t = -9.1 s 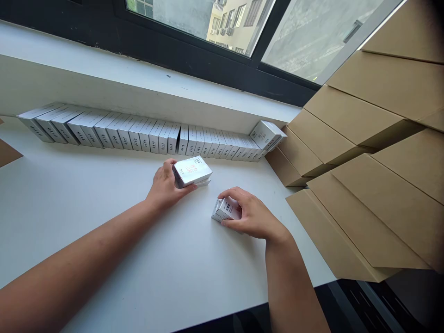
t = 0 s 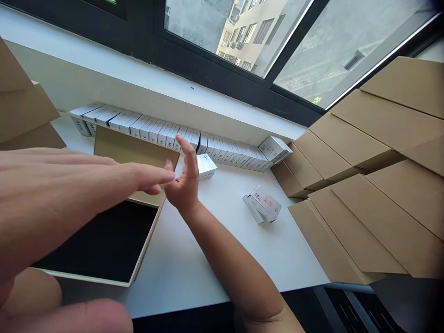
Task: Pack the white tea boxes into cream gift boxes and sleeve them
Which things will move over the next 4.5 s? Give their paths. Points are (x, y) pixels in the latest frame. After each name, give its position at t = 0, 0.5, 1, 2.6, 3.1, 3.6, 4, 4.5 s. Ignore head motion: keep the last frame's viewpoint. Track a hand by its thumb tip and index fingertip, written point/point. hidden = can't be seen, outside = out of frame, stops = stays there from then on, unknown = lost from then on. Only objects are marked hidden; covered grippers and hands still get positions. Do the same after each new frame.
stack of white tea boxes: (205, 166) (194, 165) (220, 182) hidden (102, 228) (113, 223) (90, 216) (69, 217)
tan gift box with hinged lid: (104, 227) (104, 227) (104, 227) (104, 227) (104, 227) (104, 227) (119, 223) (114, 224)
right hand: (169, 161)/(174, 138) (186, 173)/(208, 155) (213, 190)/(230, 172) (175, 214)/(194, 183) (175, 211)/(194, 182) (170, 217)/(182, 188) (170, 218)/(177, 190) (168, 219)/(176, 191)

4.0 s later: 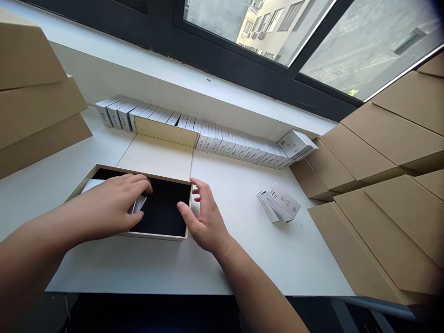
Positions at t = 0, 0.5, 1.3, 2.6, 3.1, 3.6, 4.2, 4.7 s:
stack of white tea boxes: (111, 196) (94, 195) (99, 208) stops
stack of white tea boxes: (279, 203) (279, 203) (279, 203) (284, 202) (271, 194) (143, 205) (150, 215) (151, 221)
tan gift box with hinged lid: (135, 205) (132, 205) (124, 204) (123, 205) (123, 205) (123, 205) (124, 212) (128, 211)
left hand: (146, 209)/(150, 198) (142, 205)/(152, 200) (138, 205)/(157, 189) outside unknown
right hand: (181, 205)/(190, 179) (180, 206)/(188, 180) (180, 210)/(187, 180) (279, 195)/(308, 188) (259, 202)/(282, 169) (144, 235)/(144, 189) (130, 232)/(154, 201) (117, 218)/(145, 212)

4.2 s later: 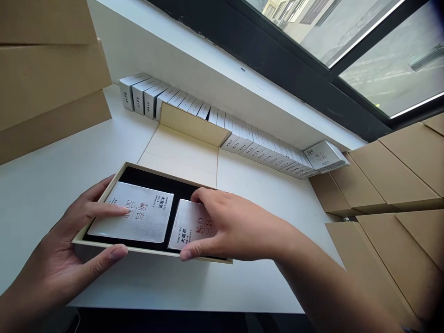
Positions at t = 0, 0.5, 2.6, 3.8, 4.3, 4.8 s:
stack of white tea boxes: (193, 228) (192, 234) (210, 234) hidden hidden hidden
tan gift box with hinged lid: (156, 217) (160, 216) (174, 220) (201, 238) (197, 225) (189, 211)
left hand: (125, 238)/(124, 214) (126, 235)/(123, 203) (131, 257)/(123, 224) (136, 253)/(150, 209) (134, 247)/(132, 196) (137, 241)/(126, 192)
right hand: (179, 253)/(192, 208) (158, 231)/(180, 220) (210, 145)/(223, 144) (269, 272)/(275, 249) (257, 306)/(259, 197) (235, 258)/(247, 184)

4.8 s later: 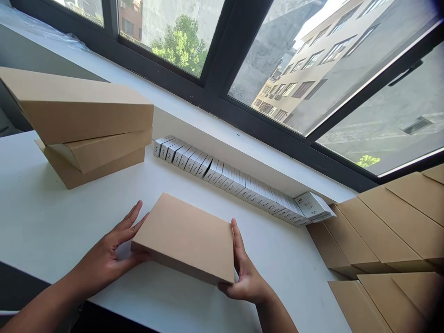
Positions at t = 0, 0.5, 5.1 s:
tan gift box with hinged lid: (187, 238) (174, 170) (129, 74)
left hand: (148, 252)/(149, 214) (138, 208)/(79, 149) (227, 202)/(226, 211)
right hand: (220, 287)/(235, 221) (219, 203)/(232, 153) unknown

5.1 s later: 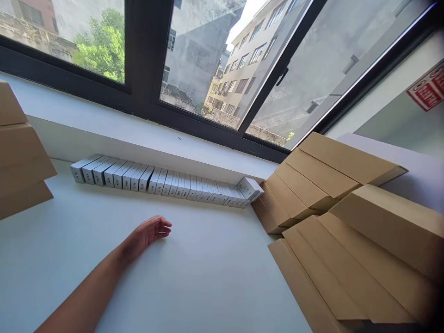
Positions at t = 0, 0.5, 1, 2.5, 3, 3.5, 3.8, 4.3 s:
tan gift box with hinged lid: (392, 225) (228, 245) (189, 231) (180, 247) (177, 261) (179, 280) (178, 280) (180, 277)
left hand: (161, 216)/(164, 224) (158, 215)/(165, 209) (170, 228)/(161, 228) (133, 210)/(139, 195) (126, 206)/(144, 197) (129, 204)/(119, 198) (117, 189)/(83, 175) (106, 174)/(61, 163)

